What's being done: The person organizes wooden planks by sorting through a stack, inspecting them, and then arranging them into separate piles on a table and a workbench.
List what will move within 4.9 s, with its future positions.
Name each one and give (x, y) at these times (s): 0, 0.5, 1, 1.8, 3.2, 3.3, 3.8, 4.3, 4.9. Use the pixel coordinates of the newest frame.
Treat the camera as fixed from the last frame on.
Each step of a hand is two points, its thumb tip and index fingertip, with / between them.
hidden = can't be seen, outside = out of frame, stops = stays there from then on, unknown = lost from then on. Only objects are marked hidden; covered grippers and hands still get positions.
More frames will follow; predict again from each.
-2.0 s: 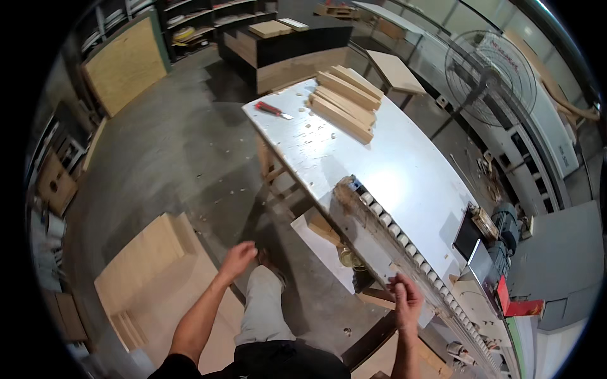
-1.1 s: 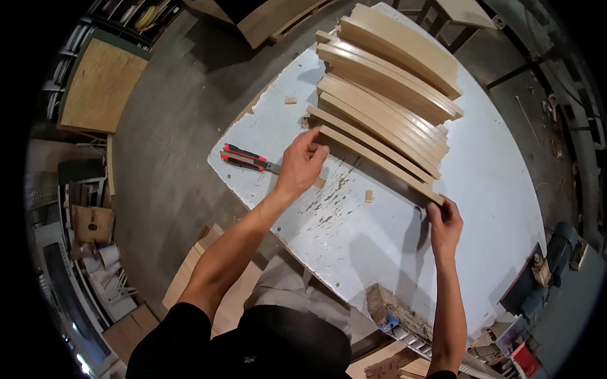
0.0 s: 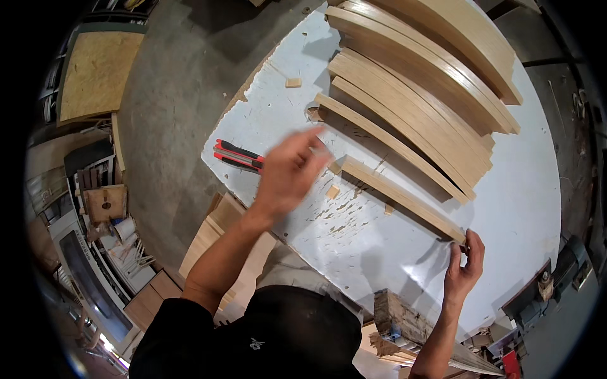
bundle of light wooden planks: (402, 199) (393, 198) (391, 153) (396, 149) (396, 138) (396, 138) (397, 131) stops
left hand: (322, 162)/(319, 128) (338, 180)/(339, 158) (324, 133)/(320, 115) (340, 136)/(336, 89) (348, 118)/(334, 76) (347, 122)/(333, 79) (350, 108)/(334, 64) (353, 116)/(335, 73) (353, 108)/(341, 71)
right hand: (454, 245)/(468, 230) (452, 251)/(459, 240) (451, 217)/(470, 204) (451, 215)/(476, 202) (463, 207)/(480, 189) (462, 208)/(479, 191) (472, 201)/(483, 183) (474, 205)/(483, 189) (476, 206)/(486, 188)

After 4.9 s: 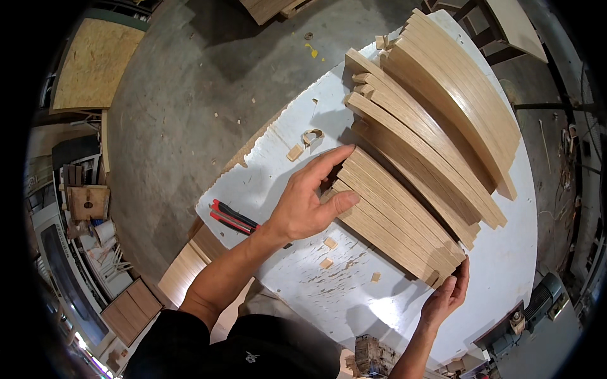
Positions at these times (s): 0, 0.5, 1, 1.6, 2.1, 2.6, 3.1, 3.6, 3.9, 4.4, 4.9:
bundle of light wooden planks: (396, 216) (395, 223) (397, 235) (382, 239) (263, 259) (90, 56) outside outside outside outside outside
left hand: (357, 199)/(348, 149) (356, 224)/(348, 162) (382, 241)/(422, 216) (366, 245)/(408, 213) (272, 289)/(337, 215) (116, 50)/(145, 39) outside outside outside outside outside
right hand: (454, 277)/(465, 256) (444, 279)/(463, 261) (439, 265)/(458, 254) (443, 259)/(451, 240) (322, 281)/(359, 221) (118, 79)/(151, 37) (237, 8)/(256, 11) outside outside outside (193, 82)/(208, 86)

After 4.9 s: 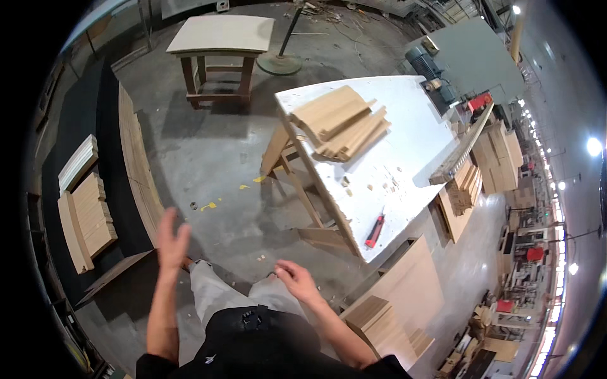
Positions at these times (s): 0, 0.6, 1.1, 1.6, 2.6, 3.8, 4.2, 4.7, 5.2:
bundle of light wooden planks: (74, 232) (74, 232) (72, 235) (75, 228) (79, 205) (83, 200) (83, 200) (83, 200) hidden
small bundle of edge-banded wooden planks: hidden hidden hidden hidden hidden (371, 146) (374, 138) (400, 181) (395, 185)
left hand: (185, 228)/(172, 210) (291, 250)/(280, 241) (96, 233)/(78, 240) (92, 235)/(73, 233) (82, 227)/(81, 194) (329, 199)/(320, 180) (344, 159)/(338, 146) (377, 199)/(371, 187) (369, 205)/(363, 195)
right hand: (278, 272)/(278, 265) (348, 272)/(345, 266) (289, 262)/(290, 254) (199, 256)/(204, 253) (224, 272)/(229, 271) (373, 262)/(371, 255) (404, 204)/(402, 197) (390, 194)/(387, 168) (398, 192)/(392, 173)

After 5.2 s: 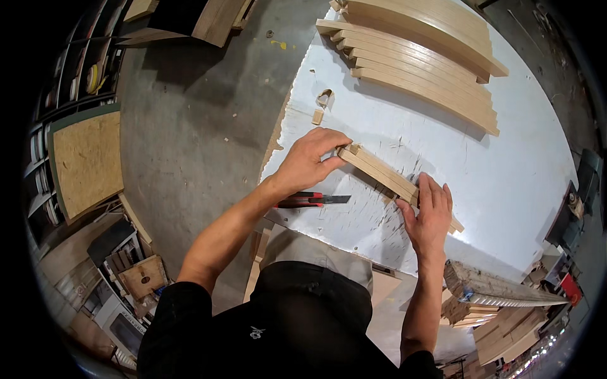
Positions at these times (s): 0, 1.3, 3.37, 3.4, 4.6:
small bundle of edge-banded wooden planks: (396, 185) (427, 234) (399, 134) (399, 134) (390, 126)
left hand: (341, 162)/(347, 141) (337, 208)/(344, 178) (403, 138)/(415, 113) (404, 137)/(416, 111) (394, 137)/(405, 106)
right hand: (401, 204)/(421, 175) (470, 250)/(480, 232) (455, 136)/(448, 119) stops

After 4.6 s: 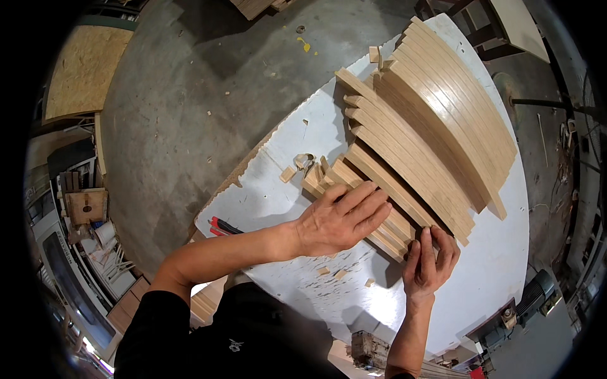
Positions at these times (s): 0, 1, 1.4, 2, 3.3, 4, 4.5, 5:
red and black utility knife: (227, 227) (227, 227) (227, 227) (227, 227) (227, 227) (227, 227) (227, 227) (220, 214)
small bundle of edge-banded wooden planks: (360, 210) (363, 208) (364, 208) (362, 208) (376, 230) stops
single edge-banded wooden plank: (391, 188) (395, 178) (395, 178) (392, 177) (401, 228) (319, 312) (289, 301) (279, 282)
left hand: (358, 224)/(385, 204) (368, 223)/(394, 203) (369, 223)/(393, 203) (371, 226)/(391, 202) (339, 257)/(336, 176) (274, 252)/(305, 238) (248, 236)/(281, 227) (234, 230)/(232, 212)
right hand: (418, 243)/(425, 231) (409, 246)/(428, 224) (410, 245)/(429, 225) (422, 237)/(430, 222) (416, 295)/(431, 271) (356, 344)/(336, 317) (322, 339)/(300, 314) (298, 305)/(280, 294)

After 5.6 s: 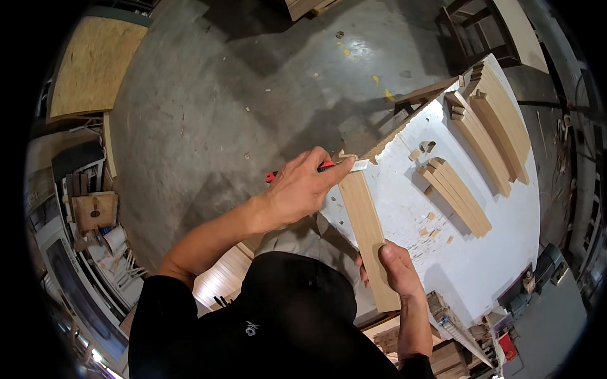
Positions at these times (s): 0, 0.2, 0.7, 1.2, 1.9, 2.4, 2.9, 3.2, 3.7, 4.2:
red and black utility knife: (322, 168) (316, 160) (317, 170) (309, 174) (307, 168) (311, 197) (311, 170) (303, 149) (374, 187) (384, 190)
single edge-banded wooden plank: (368, 237) (363, 235) (356, 226) (362, 199) (361, 196) (365, 221) (365, 216) (365, 219) (407, 251) (421, 252)
left hand: (328, 180)/(352, 161) (324, 174)/(347, 157) (320, 169)/(332, 158) (309, 178)/(317, 168) (310, 174)/(313, 171) (345, 213)/(379, 198) (345, 180)/(373, 165) (337, 147)/(353, 129) (380, 194)/(399, 187) (430, 124)/(423, 116)
right hand: (388, 244)/(363, 255) (386, 244)/(361, 254) (374, 248)/(358, 246) (369, 232)/(385, 207) (367, 232)/(383, 208) (385, 235)/(359, 243) (380, 232)/(356, 240) (378, 239)/(357, 240) (403, 270)/(417, 252) (496, 207)/(508, 203)

